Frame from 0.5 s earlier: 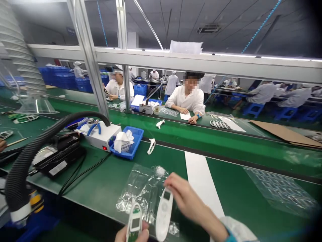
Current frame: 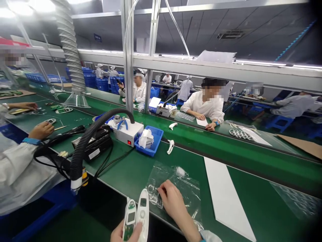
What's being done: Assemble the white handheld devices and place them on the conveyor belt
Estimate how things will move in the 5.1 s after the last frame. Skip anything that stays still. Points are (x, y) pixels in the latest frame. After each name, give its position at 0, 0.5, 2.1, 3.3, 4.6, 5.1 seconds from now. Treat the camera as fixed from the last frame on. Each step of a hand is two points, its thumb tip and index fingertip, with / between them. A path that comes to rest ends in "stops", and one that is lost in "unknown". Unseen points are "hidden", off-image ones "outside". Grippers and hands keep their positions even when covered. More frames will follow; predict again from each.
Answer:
white device body with green circuit board: hidden (130, 215) (116, 219) (61, 229) (91, 236) (134, 215)
white front cover with buttons: (167, 211) (143, 215) (131, 210) (77, 215) (119, 225) (139, 215)
right hand: (161, 187)/(161, 192) (163, 191)/(162, 197) (127, 205)/(126, 214) (80, 199)/(74, 221) (123, 216)/(110, 227) unknown

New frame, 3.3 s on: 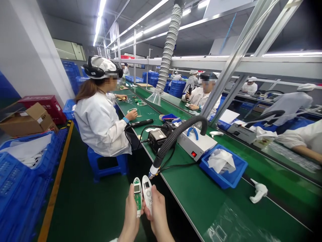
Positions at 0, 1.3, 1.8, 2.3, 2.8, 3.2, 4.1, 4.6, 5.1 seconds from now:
white device body with green circuit board: (137, 197) (165, 232) outside outside outside outside outside outside outside
white front cover with buttons: (147, 195) outside outside outside outside outside outside outside outside
left hand: (135, 185)/(141, 196) (167, 215)/(169, 214) outside unknown
right hand: (152, 183)/(144, 197) outside/(177, 237) unknown

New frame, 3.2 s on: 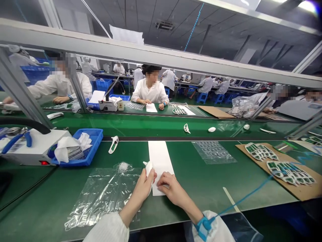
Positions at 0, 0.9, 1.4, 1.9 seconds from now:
white device body with green circuit board: (149, 171) (140, 197) (139, 199) (139, 200)
white front cover with buttons: (151, 171) (142, 196) (140, 198) (141, 199)
left hand: (156, 167)/(155, 172) (138, 177)/(149, 195) (135, 180)/(149, 198) (135, 180)/(149, 199)
right hand: (159, 186)/(157, 189) (147, 181)/(147, 187) (144, 181)/(145, 187) (143, 182)/(146, 188)

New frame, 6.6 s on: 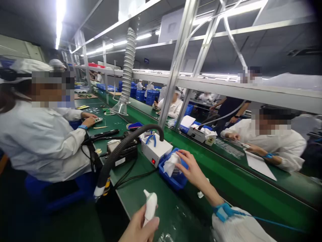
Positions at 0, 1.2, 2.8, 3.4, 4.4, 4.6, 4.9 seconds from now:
white device body with green circuit board: (150, 208) (71, 170) (107, 241) outside outside outside outside
white front cover with buttons: (152, 209) (73, 170) (110, 240) outside outside outside outside
white wiping cloth: (172, 163) (173, 165) (156, 209) (142, 232) outside outside (146, 233)
left hand: (157, 212)/(156, 207) (73, 160)/(79, 163) (108, 232)/(118, 237) (128, 238)/(138, 236) (132, 236)/(135, 227) (130, 236)/(132, 225) outside/(134, 224)
right hand: (177, 163)/(175, 155) (177, 165)/(175, 163) (156, 201)/(151, 208) outside (152, 241)/(145, 241) outside outside

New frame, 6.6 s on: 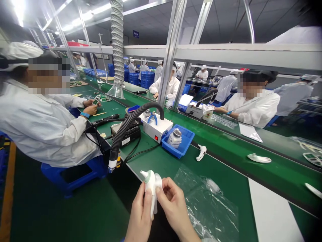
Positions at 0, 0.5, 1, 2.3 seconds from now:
white wiping cloth: (158, 186) (162, 179) (157, 186) (161, 198)
right hand: (156, 186)/(159, 194) (163, 172)/(163, 177) (158, 193)/(153, 198) (161, 183)/(161, 187)

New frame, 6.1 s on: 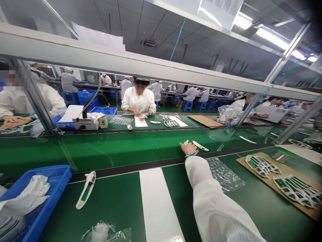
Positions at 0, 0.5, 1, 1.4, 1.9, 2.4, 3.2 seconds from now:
white device body with green circuit board: (186, 143) (173, 165) (138, 226) hidden hidden hidden hidden
white front cover with buttons: (200, 146) (183, 166) (132, 224) hidden hidden hidden hidden

